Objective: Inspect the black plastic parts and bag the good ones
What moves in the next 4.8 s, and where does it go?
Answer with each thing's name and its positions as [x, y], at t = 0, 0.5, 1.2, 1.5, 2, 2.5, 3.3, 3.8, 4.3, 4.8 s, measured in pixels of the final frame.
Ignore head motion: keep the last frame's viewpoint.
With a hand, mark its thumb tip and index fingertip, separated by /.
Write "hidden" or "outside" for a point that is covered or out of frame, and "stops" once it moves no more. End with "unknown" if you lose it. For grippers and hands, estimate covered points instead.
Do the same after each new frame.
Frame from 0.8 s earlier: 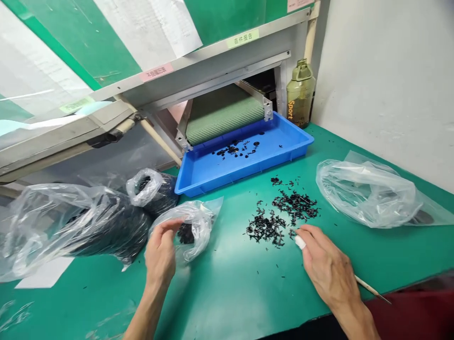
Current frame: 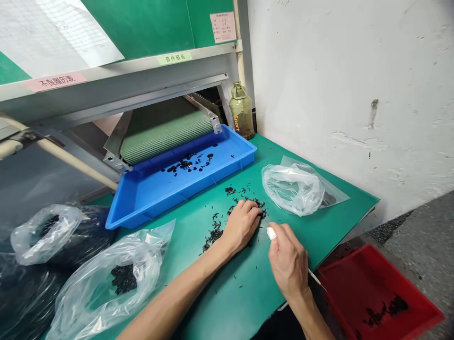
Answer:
white-handled trimming knife: [311, 274] [303, 271] [266, 281] [262, 288] [265, 289] [260, 283] [259, 306] [264, 283] [269, 266] [272, 253]
handful of black plastic parts: hidden [221, 255] [211, 260] [211, 261] [209, 258] [212, 258] [214, 262] [216, 264] [215, 263] [206, 261]
left hand: [258, 215]/[265, 213] [225, 259]/[221, 251] [215, 267]/[214, 257] [214, 268]/[214, 258] [212, 263]/[214, 253] [215, 265]/[217, 253] [217, 267]/[220, 259] [219, 267]/[223, 260] [218, 266]/[222, 260] [212, 258]/[216, 258]
right hand: [279, 235]/[268, 223] [266, 251]/[254, 244] [235, 270]/[222, 262] [229, 269]/[220, 260] [233, 269]/[224, 259] [227, 270]/[220, 262] [226, 278]/[220, 262] [229, 281]/[222, 264] [233, 271]/[224, 273] [236, 232]/[229, 227]

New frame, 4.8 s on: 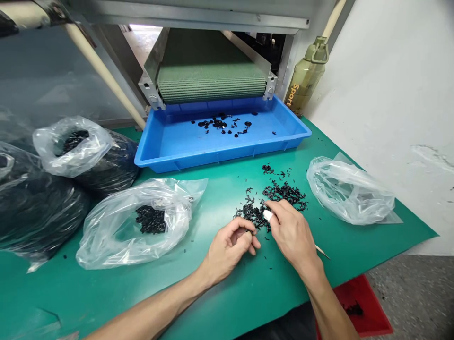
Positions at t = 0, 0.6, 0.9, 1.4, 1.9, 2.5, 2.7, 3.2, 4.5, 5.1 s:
white-handled trimming knife: [318, 248] [318, 267] [318, 278] [309, 288] [310, 246] hidden hidden hidden [326, 274] [325, 277]
handful of black plastic parts: [245, 232] [249, 227] [252, 228] [246, 230] [237, 226] [243, 225] [244, 226] [244, 227] [241, 223] [244, 228]
left hand: [253, 232]/[255, 233] [251, 225]/[256, 222] [253, 228]/[255, 224] [254, 233]/[253, 228] [246, 223]/[248, 223] [251, 225]/[252, 221] [251, 225]/[254, 216] [250, 225]/[254, 225] [250, 224]/[251, 220] [250, 223]/[254, 225]
right hand: [275, 214]/[265, 205] [271, 235]/[250, 224] [274, 244]/[260, 236] [267, 241]/[256, 237] [267, 213]/[259, 208] [278, 220]/[264, 214] [280, 225]/[265, 216] [270, 236]/[251, 226] [277, 223]/[267, 220] [268, 230]/[253, 230]

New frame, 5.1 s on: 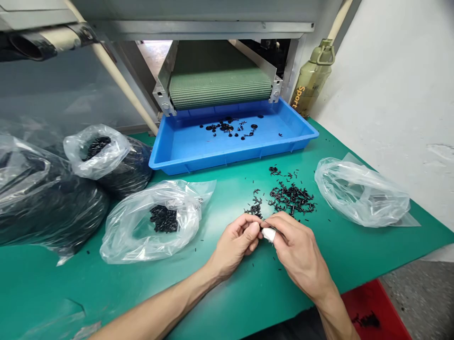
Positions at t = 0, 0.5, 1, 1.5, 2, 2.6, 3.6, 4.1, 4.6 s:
white-handled trimming knife: [336, 279] [336, 282] [325, 277] [319, 254] [314, 236] [329, 275] [324, 259] [307, 233] [307, 243]
handful of black plastic parts: [253, 228] [257, 225] [251, 231] [247, 231] [241, 222] [251, 223] [242, 222] [240, 231] [244, 227]
left hand: [259, 224]/[262, 226] [262, 227]/[262, 221] [266, 233]/[264, 227] [259, 227]/[260, 223] [249, 217]/[253, 223] [256, 223]/[259, 218] [248, 217]/[249, 215] [242, 212]/[246, 225] [247, 212]/[253, 218]
right hand: [277, 231]/[262, 230] [287, 241]/[273, 229] [276, 242]/[267, 234] [287, 229]/[280, 237] [272, 210]/[258, 208] [280, 239]/[264, 225] [275, 218]/[263, 213] [265, 213]/[254, 211] [268, 215]/[258, 221]

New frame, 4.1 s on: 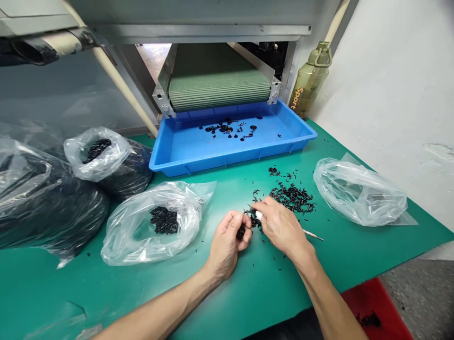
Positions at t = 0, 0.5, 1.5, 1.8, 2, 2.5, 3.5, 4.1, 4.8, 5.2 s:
white-handled trimming knife: [306, 232] [307, 242] [308, 271] [308, 267] [308, 264] [308, 259] [316, 248] [318, 267] [312, 271] [308, 269]
handful of black plastic parts: [240, 231] [245, 227] [241, 225] [239, 227] [234, 224] [238, 227] [246, 223] [247, 221] [242, 225] [243, 225]
left hand: [242, 212]/[246, 225] [247, 213]/[253, 219] [255, 222]/[255, 218] [255, 223]/[253, 220] [248, 215]/[247, 215] [241, 212]/[246, 216] [256, 222]/[254, 219] [253, 219]/[254, 212] [257, 222]/[255, 218] [257, 222]/[253, 221]
right hand: [265, 213]/[254, 211] [267, 215]/[258, 222] [265, 235]/[257, 223] [271, 236]/[262, 243] [281, 224]/[271, 224] [267, 231]/[257, 236] [277, 225]/[259, 218] [277, 240]/[262, 228] [271, 237]/[261, 225] [270, 233]/[258, 232]

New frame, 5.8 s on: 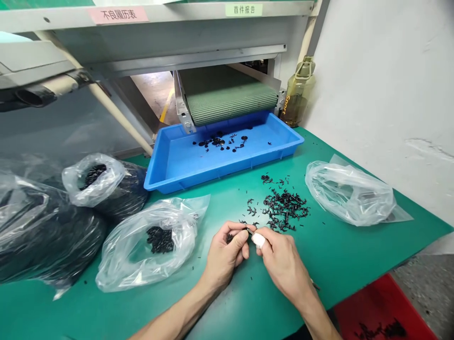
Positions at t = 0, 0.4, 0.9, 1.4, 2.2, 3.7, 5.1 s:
white-handled trimming knife: [313, 282] hidden hidden hidden [290, 253] [307, 282] [327, 260]
handful of black plastic parts: [233, 235] [234, 237] [234, 234] [232, 235] [214, 232] [238, 234] [229, 237]
left hand: [249, 229]/[250, 229] [248, 232]/[246, 233] [246, 229]/[243, 228] [245, 226]/[246, 226] [215, 212]/[218, 220] [246, 231]/[246, 228] [234, 226]/[241, 228]
right hand: [266, 240]/[255, 248] [263, 241]/[253, 246] [253, 228]/[252, 238] [266, 230]/[257, 234] [249, 229]/[243, 234] [263, 243]/[252, 230] [281, 227]/[268, 217]

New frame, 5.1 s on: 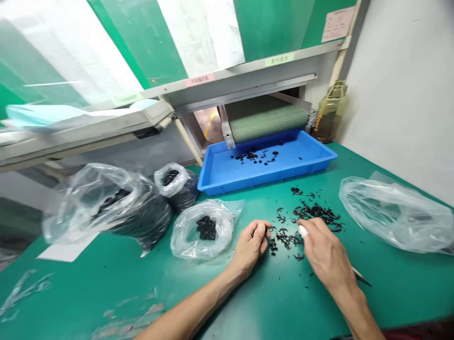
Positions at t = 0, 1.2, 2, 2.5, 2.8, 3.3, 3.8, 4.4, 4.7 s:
white-handled trimming knife: [355, 271] [389, 282] [386, 278] [347, 277] [348, 274] [350, 270] [349, 269] [339, 263] [337, 272]
left hand: [263, 223]/[269, 228] [260, 218]/[268, 215] [289, 226]/[286, 224] [286, 232]/[283, 226] [287, 233]/[285, 227] [288, 233]/[288, 227] stops
right hand: [306, 232]/[294, 222] [340, 241]/[326, 233] [334, 243]/[321, 232] [303, 246]/[291, 233] [303, 246]/[290, 230] [307, 245]/[292, 230] [306, 245]/[292, 231] [297, 242]/[287, 229] [297, 241]/[286, 235]

